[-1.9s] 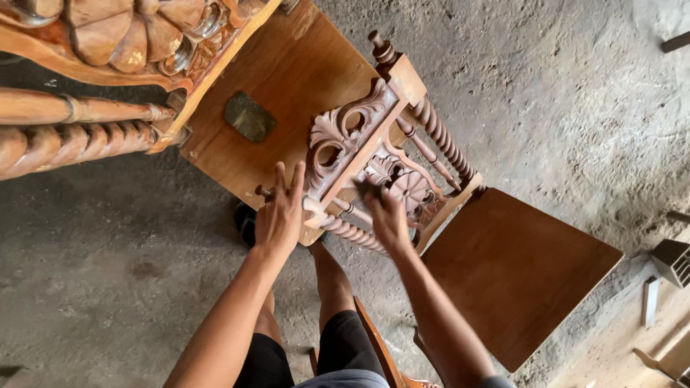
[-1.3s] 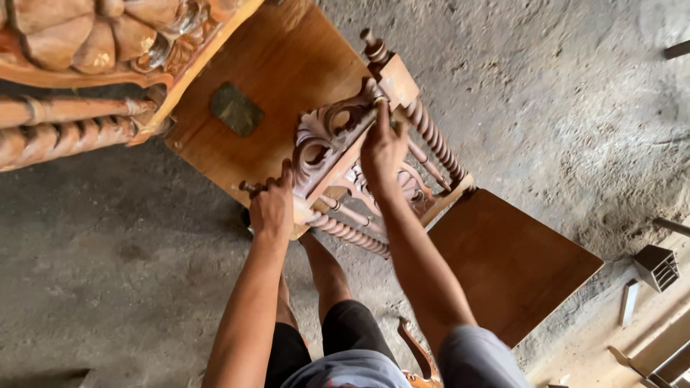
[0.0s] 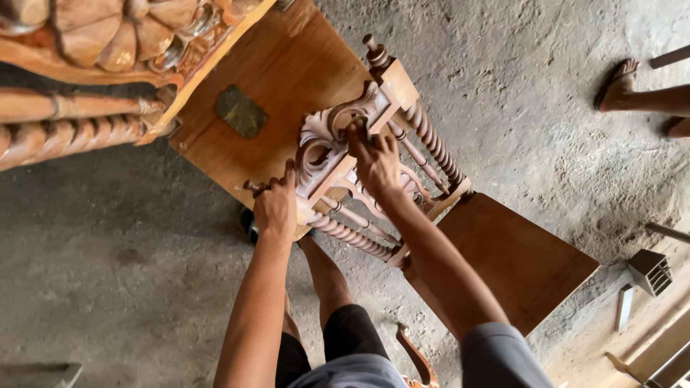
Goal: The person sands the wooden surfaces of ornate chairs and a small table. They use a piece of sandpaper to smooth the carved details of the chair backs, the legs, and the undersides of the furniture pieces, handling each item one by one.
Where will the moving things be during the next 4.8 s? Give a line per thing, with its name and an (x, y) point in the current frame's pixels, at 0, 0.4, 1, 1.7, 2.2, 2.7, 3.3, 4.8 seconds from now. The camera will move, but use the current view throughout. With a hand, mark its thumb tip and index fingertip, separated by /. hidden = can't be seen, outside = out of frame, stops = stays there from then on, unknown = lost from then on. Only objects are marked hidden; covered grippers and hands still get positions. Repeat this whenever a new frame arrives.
folded dark and yellow sandpaper: (357, 127) (356, 113) (342, 104) (326, 121) (345, 135) (373, 96) (372, 103) (374, 120)
left hand: (286, 193)/(288, 161) (284, 195)/(287, 161) (286, 189)/(288, 157) (284, 187)/(288, 150) (286, 193)/(304, 152) stops
right hand: (363, 138)/(354, 115) (357, 111)/(352, 98) (337, 118)/(337, 101) (334, 136)/(328, 107) (350, 141)/(335, 128) (379, 108)/(368, 98) (378, 113)/(366, 102) (375, 132)/(374, 100)

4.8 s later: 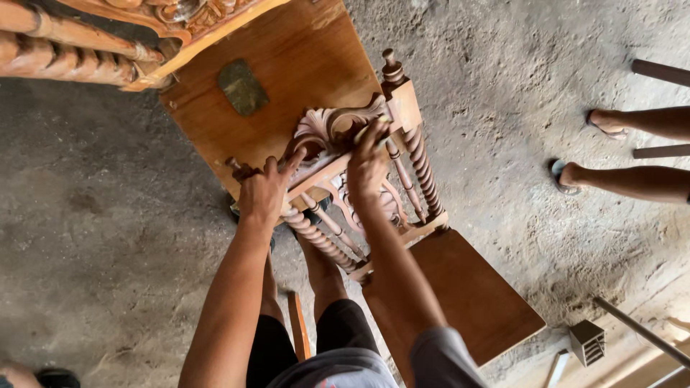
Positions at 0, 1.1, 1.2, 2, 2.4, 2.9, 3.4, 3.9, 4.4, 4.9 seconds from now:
folded dark and yellow sandpaper: (372, 131) (276, 200) (301, 207) (288, 168) (274, 169) (282, 161) (290, 171) (309, 161) (333, 151) (318, 145)
left hand: (271, 180)/(299, 146) (250, 193)/(239, 161) (229, 194)/(215, 165) (241, 183)/(235, 165) (244, 185)/(236, 171) (246, 184)/(240, 170) (253, 182)/(252, 175) stops
right hand: (370, 144)/(376, 113) (291, 211)/(289, 190) (293, 215)/(283, 195) (281, 192)/(276, 170) (273, 193)/(262, 169) (288, 186)/(278, 163) (288, 177)/(288, 158) (302, 180)/(297, 160) (330, 166)/(321, 144) (327, 153)/(316, 123)

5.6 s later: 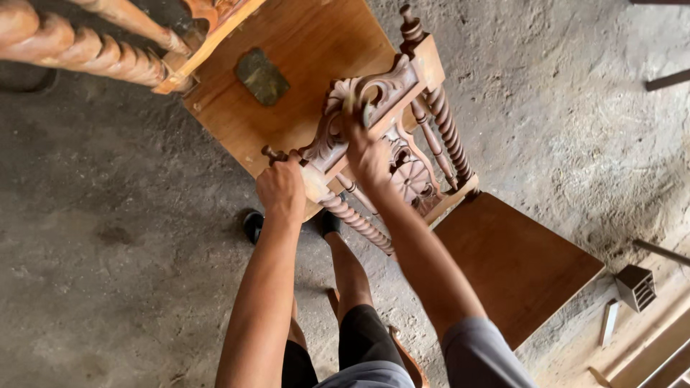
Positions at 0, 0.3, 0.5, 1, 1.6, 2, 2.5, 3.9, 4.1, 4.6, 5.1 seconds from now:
folded dark and yellow sandpaper: (357, 106) (391, 111) (334, 168) (344, 172) (381, 123) (404, 108) (367, 142) (432, 94) (420, 62) (403, 98) (405, 100)
left hand: (292, 163)/(290, 169) (292, 161)/(291, 164) (292, 161)/(292, 163) (302, 163)/(300, 133) (342, 98)/(351, 66) (340, 97)/(336, 68) (337, 86)/(334, 85) (337, 78)/(335, 86) (337, 81)/(336, 87) (340, 90)/(337, 87) (343, 83)/(342, 84)
right hand: (361, 136)/(350, 105) (378, 140)/(378, 113) (329, 173)/(337, 148) (337, 186)/(339, 163) (378, 134)/(391, 102) (397, 123)/(406, 92) (375, 151)/(369, 123) (422, 102)/(418, 80) (423, 85)/(419, 56) (399, 109)/(404, 83) (394, 122)/(405, 92)

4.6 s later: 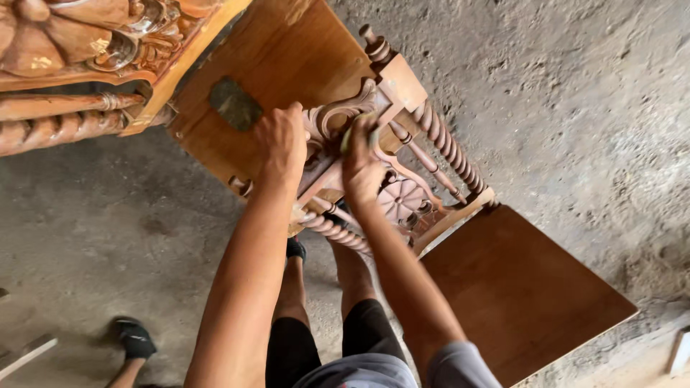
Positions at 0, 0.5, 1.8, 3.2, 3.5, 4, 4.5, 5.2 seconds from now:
folded dark and yellow sandpaper: (361, 134) (361, 138) (281, 222) (310, 213) (252, 261) (285, 276) (346, 244) (427, 196)
worn gray-green sandpaper piece: hidden hidden (223, 213) (224, 217) (225, 222) (249, 278) (326, 241) hidden
left hand: (299, 124)/(296, 121) (298, 119)/(299, 118) (243, 192)/(244, 184) (245, 193)/(244, 185) (242, 198)/(246, 177) (281, 264)/(276, 252) (358, 226)/(358, 207) (373, 133)/(400, 134)
right hand: (359, 144)/(359, 119) (352, 159)/(357, 130) (255, 235)/(262, 213) (298, 233)/(306, 219) (247, 280)/(252, 260) (275, 281)/(272, 264) (349, 248)/(347, 224) (405, 195)/(423, 186)

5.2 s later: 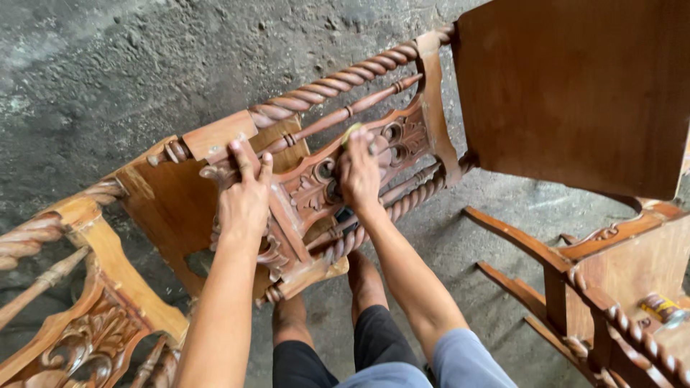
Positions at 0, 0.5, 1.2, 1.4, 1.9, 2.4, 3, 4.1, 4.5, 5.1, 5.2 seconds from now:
folded dark and yellow sandpaper: (357, 137) (293, 173) (346, 137) (400, 109) (410, 106) (411, 122) (429, 106) (444, 128) (450, 132) (417, 214) (420, 218)
worn gray-green sandpaper piece: hidden hidden hidden hidden hidden (306, 186) hidden (303, 182) (303, 179) (332, 226) (338, 235)
left hand: (250, 179)/(267, 146) (258, 179)/(270, 146) (273, 168)/(275, 168) (274, 170)/(276, 168) (278, 166)/(268, 154) (339, 159)/(359, 135) (337, 161)/(357, 139) (334, 163)/(354, 141) (335, 163)/(353, 142) (342, 163)/(361, 143) (357, 170)/(374, 150)
right hand: (342, 161)/(341, 138) (306, 188)/(303, 162) (348, 153)/(350, 129) (381, 134)/(380, 115) (391, 133)/(402, 113) (403, 121)/(419, 101) (417, 112)/(424, 97) (438, 150)/(441, 126) (439, 156)/(438, 135) (423, 214)/(418, 204) (424, 220)/(419, 211)

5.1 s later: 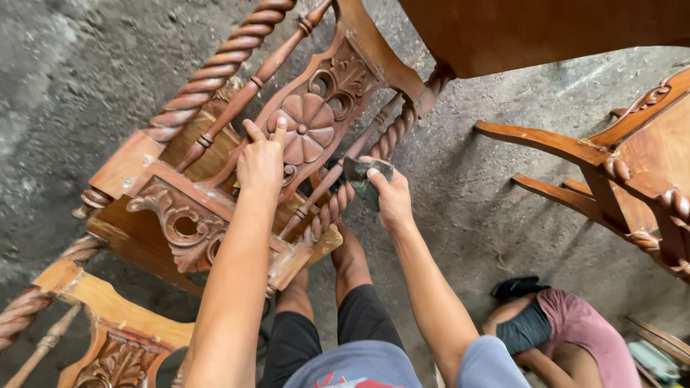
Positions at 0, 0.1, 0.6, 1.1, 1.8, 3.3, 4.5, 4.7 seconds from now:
folded dark and yellow sandpaper: (365, 175) (368, 179) (349, 241) (363, 188) (371, 88) (394, 80) (376, 105) (345, 127)
worn gray-green sandpaper piece: (270, 221) (277, 229) (315, 271) (274, 224) (226, 170) stops
left hand: (266, 148)/(280, 118) (278, 152)/(290, 123) (330, 248)/(336, 223) (265, 154)/(268, 115) (262, 138)/(288, 107) stops
right hand: (371, 172)/(364, 162) (372, 180)/(366, 171) (340, 255)/(334, 233) (350, 191)/(356, 187) (369, 103)/(371, 79) (395, 90)/(381, 81) (377, 124)/(364, 103) (358, 135)/(349, 102)

